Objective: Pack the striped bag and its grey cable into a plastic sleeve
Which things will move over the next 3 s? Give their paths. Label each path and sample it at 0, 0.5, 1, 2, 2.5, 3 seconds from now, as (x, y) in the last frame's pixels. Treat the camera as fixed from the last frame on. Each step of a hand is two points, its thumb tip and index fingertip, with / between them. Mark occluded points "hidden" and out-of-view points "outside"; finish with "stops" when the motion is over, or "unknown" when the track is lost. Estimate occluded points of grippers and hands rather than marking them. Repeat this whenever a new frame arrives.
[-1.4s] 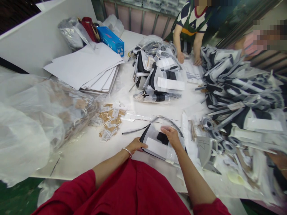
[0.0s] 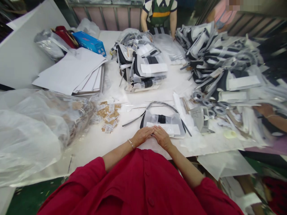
right hand: (154, 135)/(151, 130) (160, 147)/(161, 145) (153, 149)/(155, 151) (152, 148)/(151, 151) (153, 140)/(151, 140) (153, 128)/(155, 129)

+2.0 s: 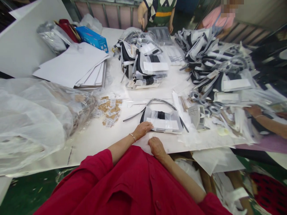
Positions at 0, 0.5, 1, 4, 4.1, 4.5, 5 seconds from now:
black handbag with grey strap in translucent wrap: (161, 120) (161, 120) (161, 120) (163, 122) (164, 120) (165, 124) (165, 125)
right hand: (151, 142)/(149, 145) (152, 134)/(150, 134) (153, 123)/(154, 124) unknown

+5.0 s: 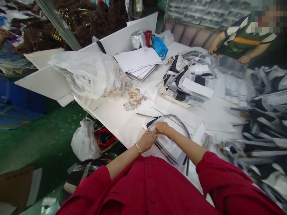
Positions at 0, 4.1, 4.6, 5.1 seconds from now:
black handbag with grey strap in translucent wrap: (167, 143) (166, 134) (166, 135) (167, 137)
right hand: (157, 133)/(157, 132) (186, 152)/(188, 153) (151, 173)/(154, 160) (168, 152)/(168, 144)

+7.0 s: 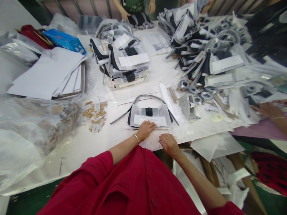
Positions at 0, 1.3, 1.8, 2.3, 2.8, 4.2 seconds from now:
right hand: (161, 141)/(158, 141) (156, 119)/(156, 118) (180, 106)/(179, 106) (196, 114)/(195, 116) (197, 112)/(197, 113) (156, 118)/(154, 117)

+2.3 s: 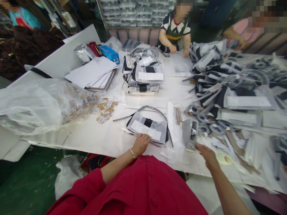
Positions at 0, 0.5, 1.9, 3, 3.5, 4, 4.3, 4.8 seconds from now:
black handbag with grey strap in translucent wrap: (148, 128) (147, 127) (148, 128) (147, 128) (148, 127) (147, 128) (146, 128) (141, 137)
left hand: (147, 141)/(151, 140) (146, 140)/(151, 139) (149, 141)/(151, 140) (150, 141)/(152, 138) (150, 141)/(152, 138) (137, 128)/(140, 124) (122, 123)/(124, 121) (117, 133)/(119, 132)
right hand: (196, 143)/(196, 145) (197, 141)/(198, 142) (154, 131)/(152, 129) (145, 121)/(145, 117) (147, 120)/(147, 116) (149, 122)/(149, 118) (148, 124)/(151, 120) (145, 132)/(147, 128)

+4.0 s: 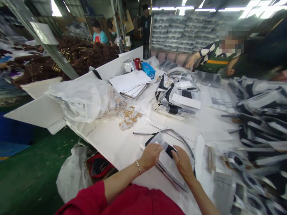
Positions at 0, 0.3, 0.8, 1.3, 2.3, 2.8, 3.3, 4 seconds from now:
black handbag with grey strap in translucent wrap: (169, 156) (167, 156) (158, 164) (156, 162) (156, 163) (157, 166) (157, 160) (158, 130)
left hand: (158, 152)/(163, 149) (142, 137)/(144, 137) (135, 147)/(137, 146) (148, 135)/(150, 137) (146, 136)/(145, 138) (144, 137)/(144, 139) (155, 135)/(157, 131) (154, 138)/(149, 138)
right hand: (172, 150)/(173, 145) (169, 152)/(173, 147) (164, 160)/(167, 155) (167, 164)/(168, 164) (168, 139)/(166, 137) (185, 158)/(185, 160) (184, 149)/(184, 153) (175, 143)/(181, 133)

